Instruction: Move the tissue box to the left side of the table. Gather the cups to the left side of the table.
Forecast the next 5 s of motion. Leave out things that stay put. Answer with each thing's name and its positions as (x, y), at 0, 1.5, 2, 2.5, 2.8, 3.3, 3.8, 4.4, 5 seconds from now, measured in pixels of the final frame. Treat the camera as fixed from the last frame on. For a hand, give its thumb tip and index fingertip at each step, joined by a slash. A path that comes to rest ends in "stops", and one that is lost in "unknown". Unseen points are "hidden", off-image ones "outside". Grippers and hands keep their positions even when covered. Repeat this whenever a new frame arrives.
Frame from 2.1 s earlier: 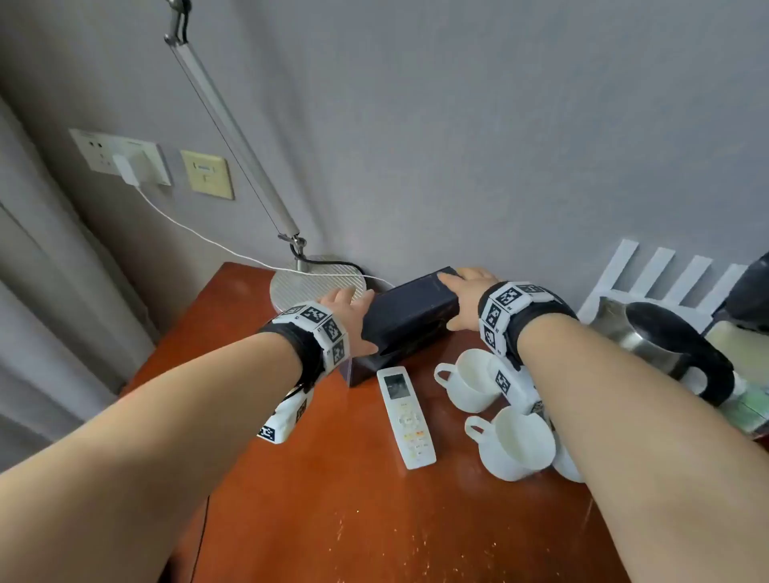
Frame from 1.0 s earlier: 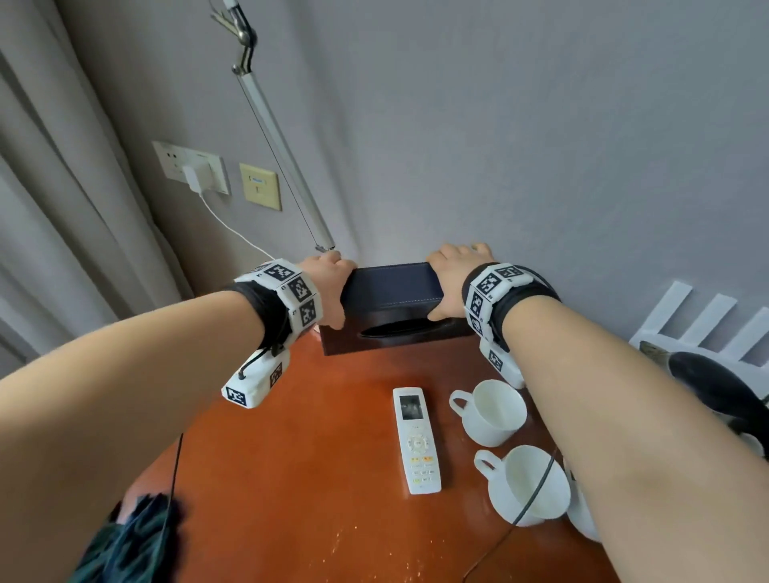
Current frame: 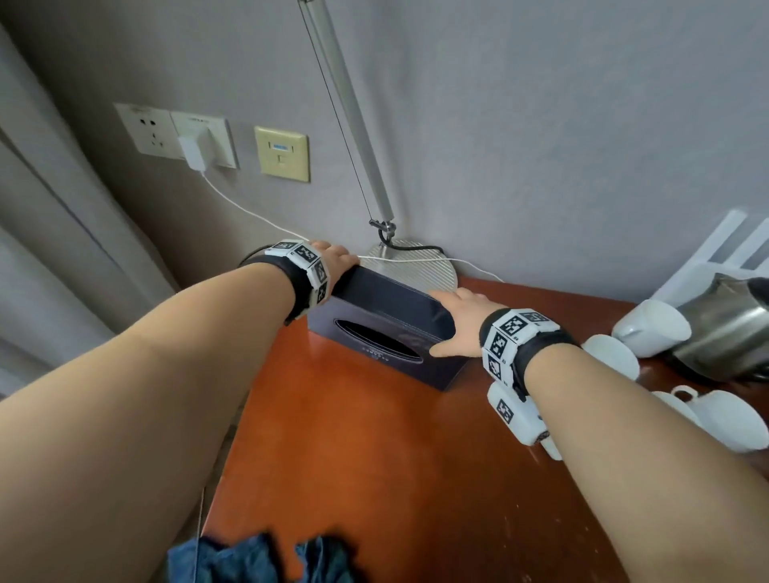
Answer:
dark blue tissue box: (384, 325) (352, 289) (342, 285) stops
white cup: (610, 357) (610, 357) (610, 357) (610, 357) (610, 357) (610, 378) (594, 375) (619, 390) (407, 436)
white cup: (656, 427) (656, 427) (656, 427) (656, 427) (656, 427) (655, 435) (665, 454) (686, 447) (518, 440)
left hand: (313, 303)/(353, 256) (309, 279)/(328, 241) (518, 367)/(515, 289) (653, 414)/(639, 344) (633, 381)/(628, 328) (610, 386)/(626, 348) (607, 394)/(604, 342) (626, 413)/(632, 357) (445, 451)/(402, 370)
right hand: (429, 350)/(432, 289) (394, 321)/(411, 269) (580, 385)/(590, 292) outside (710, 460)/(677, 383) (667, 455)/(671, 405) (678, 472)/(665, 405) (719, 487)/(706, 410) (561, 512)/(521, 414)

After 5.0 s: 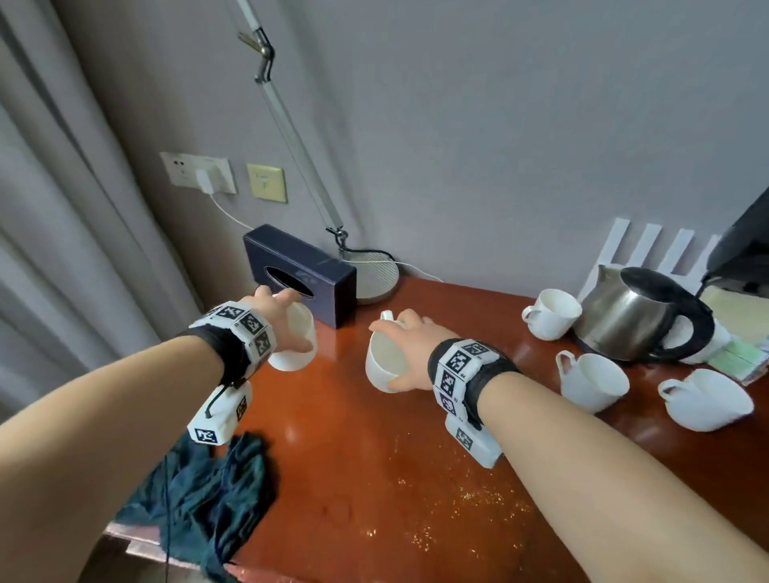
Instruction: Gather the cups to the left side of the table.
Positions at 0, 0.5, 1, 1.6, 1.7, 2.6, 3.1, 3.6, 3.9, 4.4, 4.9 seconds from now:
white cup: (293, 337) (250, 325) (255, 320) (261, 303) (262, 303) (252, 303) stops
white cup: (387, 359) (296, 329) (298, 322) (294, 318) (293, 318) (300, 314) stops
white cup: (706, 400) (706, 400) (706, 400) (706, 400) (706, 400) (706, 400) (706, 400) (706, 400) (657, 400) (652, 407) (650, 406)
left hand: (316, 345)/(299, 298) (257, 329)/(248, 296) (253, 330)/(253, 290) (242, 312)/(257, 276) (243, 312)/(257, 276) (370, 354)/(372, 295) (521, 405)/(526, 350) (606, 412)/(605, 358) (632, 400)/(610, 348) (623, 409)/(612, 359) (616, 411)/(608, 361)
right hand: (387, 386)/(371, 325) (303, 342)/(276, 309) (303, 330)/(287, 292) (293, 328)/(291, 282) (292, 328)/(291, 281) (408, 370)/(407, 305) (627, 438)/(633, 378) (731, 436)/(730, 387) (711, 409)/(692, 363) (688, 412)/(684, 365) (692, 415)/(685, 374)

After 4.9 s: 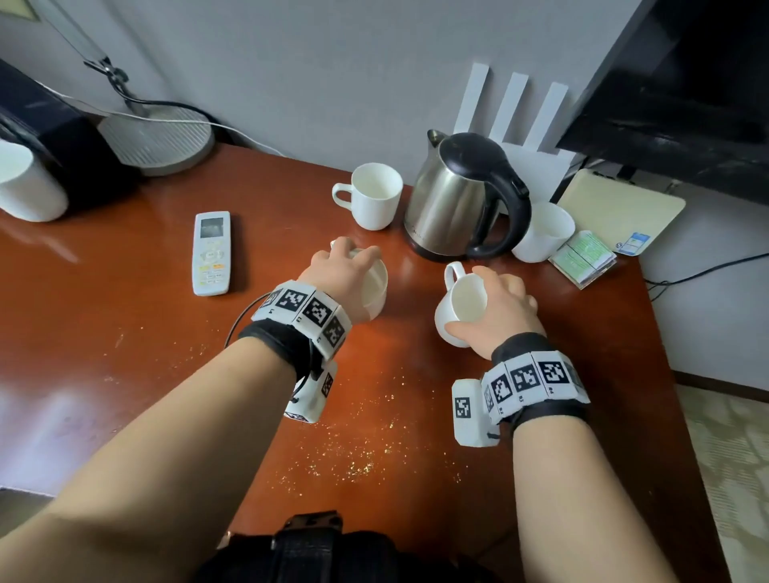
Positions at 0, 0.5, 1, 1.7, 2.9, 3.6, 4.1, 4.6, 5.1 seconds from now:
white cup: (369, 286) (199, 278) outside outside outside outside stops
white cup: (461, 309) (280, 292) (29, 240) outside outside outside stops
left hand: (365, 313)/(379, 254) (162, 306)/(186, 228) outside outside outside outside (68, 298)/(73, 189) (234, 262)/(257, 190) (373, 214)/(380, 161)
right hand: (453, 321)/(470, 273) (254, 308)/(287, 248) outside/(25, 180) outside outside outside (145, 293)/(203, 212) (316, 294)/(367, 228) (526, 253)/(560, 204)

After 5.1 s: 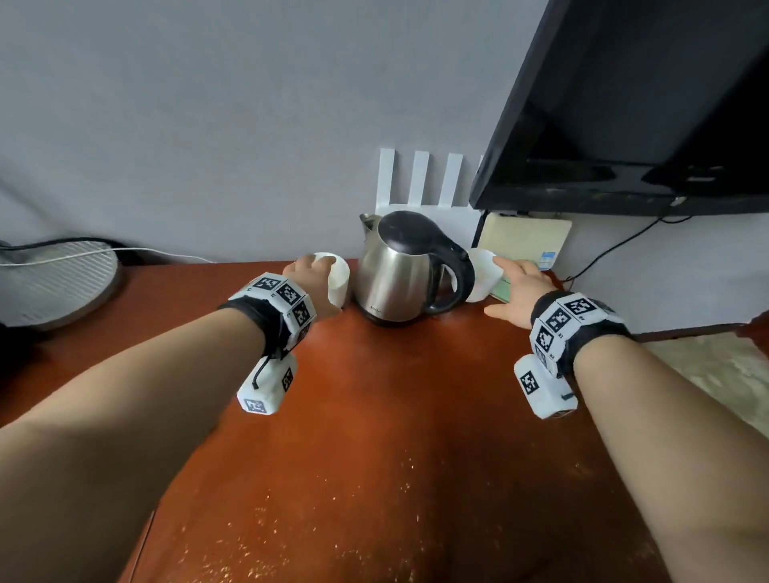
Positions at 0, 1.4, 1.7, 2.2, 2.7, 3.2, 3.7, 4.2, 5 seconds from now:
white cup: (333, 280) (340, 310) (342, 334) (220, 414) outside outside outside outside hidden
white cup: (479, 275) (477, 313) (484, 340) (368, 389) (3, 522) outside outside outside outside
left hand: (339, 309)/(328, 255) (359, 321)/(343, 277) (349, 359)/(353, 301) (213, 459)/(240, 363) outside outside outside outside outside
right hand: (486, 308)/(497, 257) (479, 329)/(476, 287) (485, 359)/(485, 316) (361, 430)/(366, 349) outside outside outside outside outside

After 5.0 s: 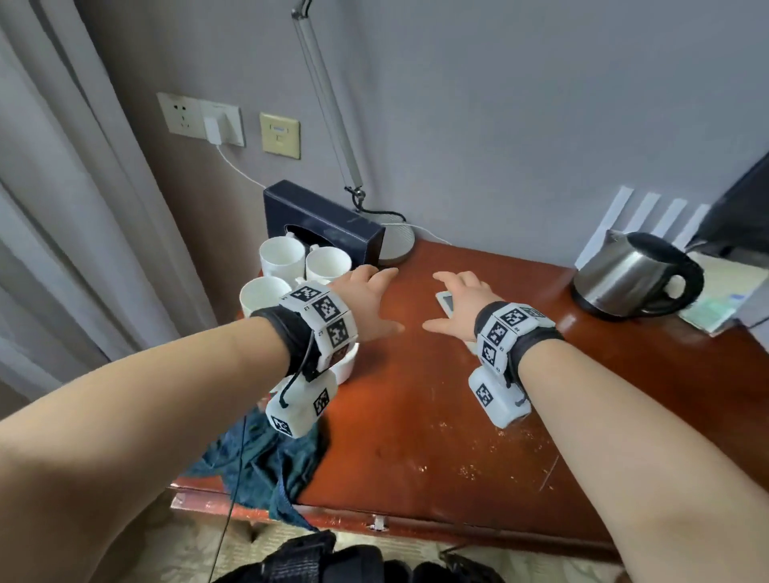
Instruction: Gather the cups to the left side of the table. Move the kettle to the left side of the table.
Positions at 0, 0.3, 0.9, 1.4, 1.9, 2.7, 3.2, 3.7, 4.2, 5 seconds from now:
steel kettle with black handle: (631, 276) (631, 276) (631, 276) (617, 286) (597, 276) (434, 260) (406, 274) (411, 269) (419, 266) (419, 260)
left hand: (404, 323)/(394, 261) (503, 323)/(501, 267) (621, 278)/(603, 239) (632, 276)/(613, 227) (617, 271)/(593, 237) (450, 261)/(416, 214) (417, 277)/(378, 231) (421, 267)/(387, 225) (428, 265)/(394, 223) (588, 270)/(577, 215)
right hand: (422, 322)/(435, 273) (544, 323)/(560, 283) (701, 288)/(712, 259) (689, 282)/(680, 261) (663, 267)/(650, 252) (495, 239)/(480, 221) (456, 252)/(442, 237) (458, 247)/(444, 231) (465, 247)/(454, 230) (611, 263)/(614, 225)

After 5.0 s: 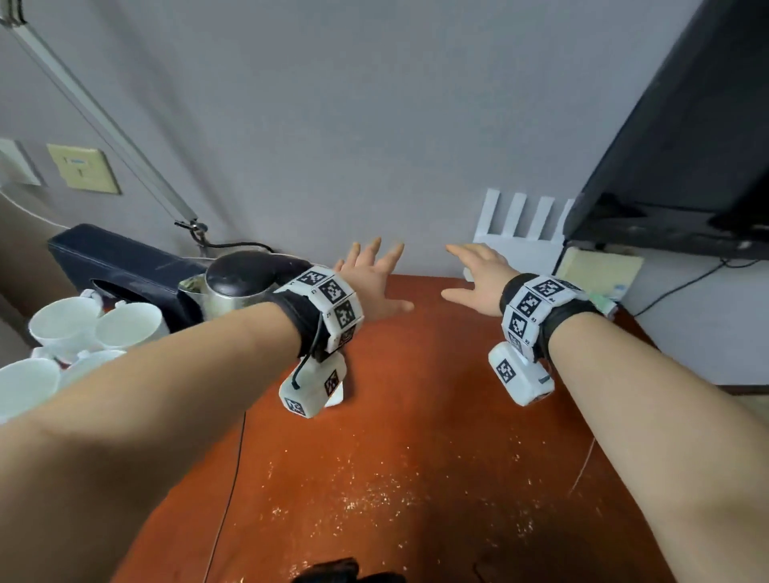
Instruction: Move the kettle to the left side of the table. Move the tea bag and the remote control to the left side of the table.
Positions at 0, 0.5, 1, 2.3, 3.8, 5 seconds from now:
green tea bag packet: (604, 307) (604, 307) (597, 305) (452, 333) (279, 389) (270, 392)
white remote control: (334, 392) (334, 392) (334, 392) (332, 346) (199, 432) (183, 468)
left hand: (413, 303)/(400, 238) (562, 344)/(552, 290) (570, 338)/(554, 299) (353, 380)/(333, 347) (203, 496)/(199, 436) outside
right hand: (443, 290)/(448, 243) (615, 342)/(622, 303) (598, 323)/(602, 289) (455, 347)/(456, 322) (297, 398)/(287, 364) (220, 460)/(199, 407)

